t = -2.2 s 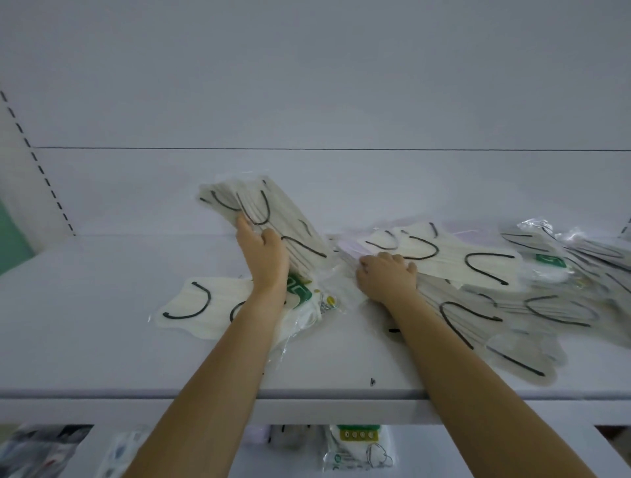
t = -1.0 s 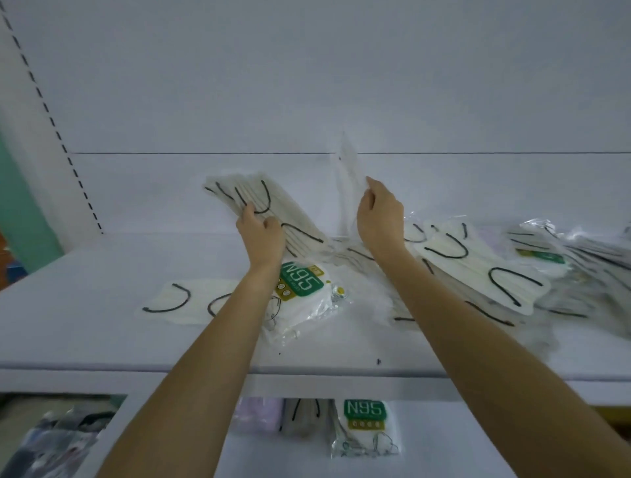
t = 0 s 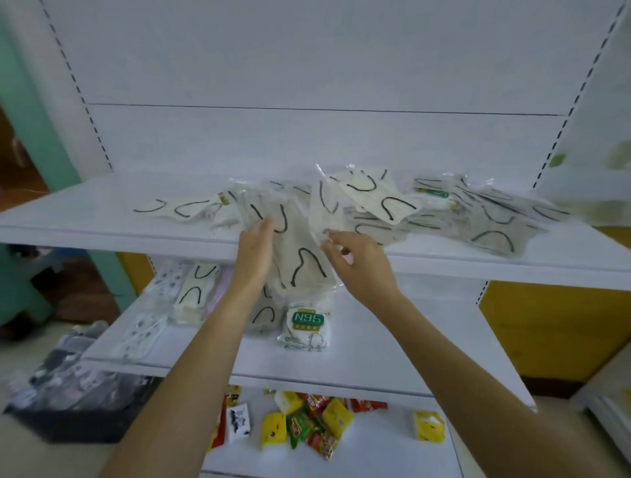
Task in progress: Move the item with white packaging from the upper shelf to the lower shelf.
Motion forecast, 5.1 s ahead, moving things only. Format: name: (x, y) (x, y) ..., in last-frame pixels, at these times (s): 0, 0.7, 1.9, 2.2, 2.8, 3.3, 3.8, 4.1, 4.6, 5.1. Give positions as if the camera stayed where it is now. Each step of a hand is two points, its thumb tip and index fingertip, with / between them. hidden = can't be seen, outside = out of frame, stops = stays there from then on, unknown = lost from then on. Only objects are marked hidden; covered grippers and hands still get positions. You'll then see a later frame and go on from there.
stack of grey wrapped masks: (288, 241) (266, 246) (476, 214) (445, 215) (430, 199) (441, 202) (462, 193) (465, 192) (462, 202) (463, 200)
grey wrapped mask: (327, 209) (313, 197) hidden hidden hidden hidden hidden hidden hidden hidden
grey wrapped mask: (493, 229) (493, 229) (493, 229) (487, 235) (511, 206) hidden hidden hidden hidden hidden
grey wrapped mask: (527, 207) (527, 207) (527, 207) (527, 207) (527, 207) (527, 207) (525, 209) (536, 195) hidden hidden
grey wrapped mask: hidden hidden hidden hidden (535, 229) (540, 222) (605, 196) stops
left hand: (273, 218)/(286, 225) (255, 243)/(252, 227) (466, 208)/(471, 211) (435, 213)/(432, 188) (424, 198)/(417, 181) (433, 201)/(429, 184) (454, 193)/(450, 175) (459, 190)/(453, 173) (456, 199)/(460, 193) (460, 175)/(455, 185)
right hand: (325, 239)/(323, 243) (358, 228)/(350, 236) (484, 224)/(464, 226) (505, 232)/(508, 239) (574, 184)/(570, 183) (505, 236)/(509, 224) (527, 207)/(533, 203) (543, 189)/(541, 182) (500, 188)/(501, 179) (503, 185)/(497, 192)

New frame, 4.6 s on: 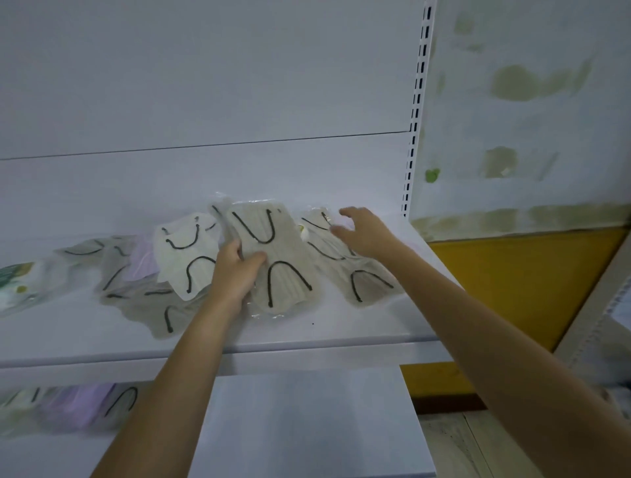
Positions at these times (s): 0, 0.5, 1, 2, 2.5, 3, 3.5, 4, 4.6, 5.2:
stack of grey wrapped masks: (271, 256) (263, 256) (236, 258) (142, 254) (137, 261) (120, 282) (127, 284) (52, 276) (41, 307) outside
grey wrapped mask: (353, 266) (353, 266) (341, 272) hidden hidden hidden hidden hidden hidden hidden
grey wrapped mask: hidden hidden (277, 228) (265, 232) (157, 233) hidden hidden hidden hidden hidden
grey wrapped mask: hidden hidden hidden (207, 287) (207, 287) (207, 287) (207, 287) (207, 287) (179, 303) (138, 275)
left hand: (264, 253)/(265, 245) (247, 227)/(257, 237) (219, 255)/(195, 213) (119, 244)/(112, 249) (130, 229)/(144, 246) (89, 252)/(110, 266) (103, 273)/(103, 235) (23, 275)/(21, 243) (11, 308)/(15, 276) outside
right hand: (328, 228)/(340, 213) (304, 233)/(304, 241) (347, 284)/(359, 298) (280, 238)/(283, 238) (119, 262)/(132, 278) (123, 282)/(171, 245) (138, 279)/(174, 247) (124, 306)/(128, 291) (159, 335)/(161, 314) (154, 294)/(126, 325)

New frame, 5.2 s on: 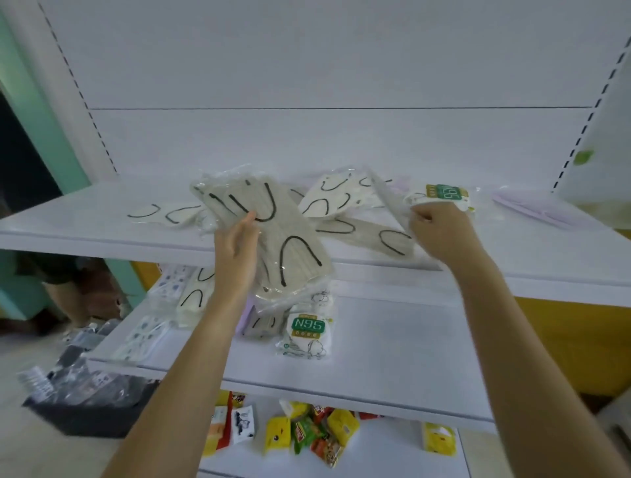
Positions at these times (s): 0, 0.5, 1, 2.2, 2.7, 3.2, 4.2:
stack of grey wrapped masks: (276, 235) (256, 253) (230, 270) (229, 189) (220, 181) (226, 182) (219, 169)
grey wrapped mask: (363, 235) (363, 235) (246, 237) hidden hidden hidden hidden
grey wrapped mask: hidden hidden hidden (290, 198) (228, 178) hidden hidden
grey wrapped mask: hidden hidden hidden (264, 174) (264, 174) (284, 187) (286, 154)
left hand: (254, 218)/(256, 204) (241, 257)/(243, 243) (233, 237)/(246, 252) (218, 187)/(221, 168) (229, 165)/(233, 176) (224, 181)/(220, 158) (214, 160)/(214, 169)
right hand: (415, 216)/(411, 232) (357, 277)/(375, 238) (242, 276)/(235, 281) (291, 218)/(293, 218) (235, 187)/(226, 195) (296, 196)/(300, 203) (296, 142)/(295, 155)

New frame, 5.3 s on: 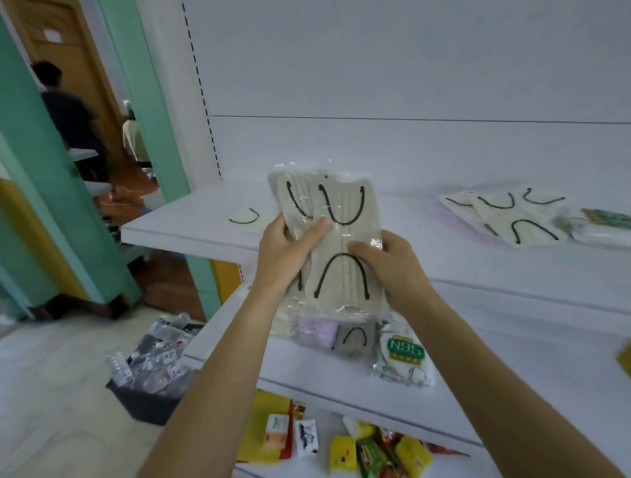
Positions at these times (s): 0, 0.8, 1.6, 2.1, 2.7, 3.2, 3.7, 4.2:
stack of grey wrapped masks: (335, 244) (282, 402) (349, 317) (358, 314) (364, 330) stops
white wrapped masks with black loops: (251, 217) (251, 217) (251, 217) (251, 217) (251, 217) (251, 217) (271, 218) (487, 123)
left hand: (327, 215)/(319, 218) (273, 387)/(261, 344) (341, 321)/(332, 299) (355, 317)/(338, 293) (293, 312)/(295, 297) (279, 261)/(278, 240) (257, 218)/(263, 207) (480, 149)/(490, 111)
right hand: (349, 242)/(349, 239) (284, 403)/(309, 370) (360, 336)/(368, 316) (364, 327)/(366, 321) (325, 350)/(326, 326) (314, 281)/(312, 255) (445, 267)/(444, 244) (572, 232)/(571, 217)

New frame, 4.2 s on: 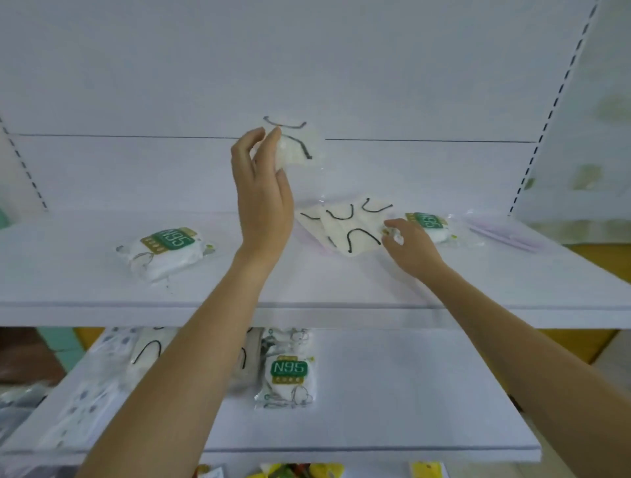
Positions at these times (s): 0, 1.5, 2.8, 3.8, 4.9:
white wrapped masks with black loops: (291, 143) (290, 224) (292, 219) (276, 210) (327, 193)
white wrapped mask with black loops: (350, 227) (353, 220) (306, 208) hidden hidden
N95 mask pack: hidden hidden (366, 222) (350, 213) hidden
left hand: (264, 170)/(270, 132) (279, 226)/(274, 197) (292, 204)/(299, 205) (271, 213)/(262, 206) (320, 198)/(322, 186)
right hand: (384, 236)/(385, 221) (339, 230)/(351, 207) (318, 223)/(310, 225) (349, 219)/(347, 210) (493, 242)/(510, 243)

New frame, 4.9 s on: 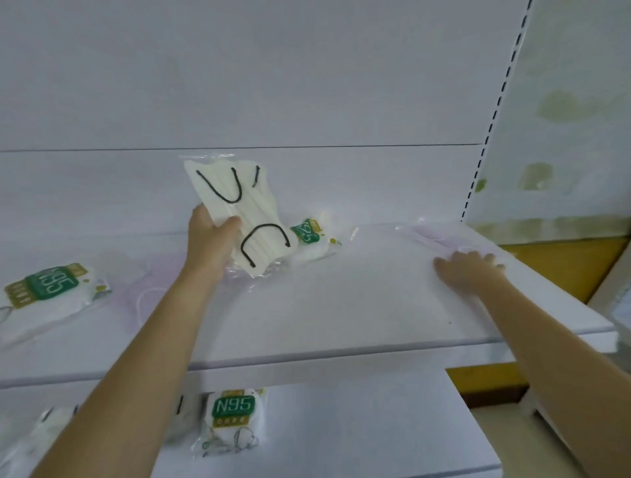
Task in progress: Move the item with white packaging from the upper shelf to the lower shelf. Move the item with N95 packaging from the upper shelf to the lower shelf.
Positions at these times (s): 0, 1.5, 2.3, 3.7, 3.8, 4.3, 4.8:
white wrapped masks with black loops: (245, 215) outside (33, 406) (57, 416) stops
N95 mask pack: (47, 298) (47, 298) (47, 298) (88, 246) (121, 238) (196, 186) (191, 223)
N95 mask pack: (311, 239) (311, 239) (311, 239) (311, 239) (249, 261) (288, 228) (229, 195)
purple wrapped mask: (449, 244) hidden hidden (380, 263) stops
left hand: (236, 222)/(238, 207) outside (19, 425)/(29, 406) (6, 273)/outside (57, 254)/(43, 237) (177, 190)/(167, 173) (183, 196)/(198, 197)
right hand: (442, 258)/(460, 256) outside (42, 429)/(60, 397) (184, 318)/(197, 281) (257, 279)/(273, 249) (310, 242)/(312, 219) (280, 211)/(264, 183)

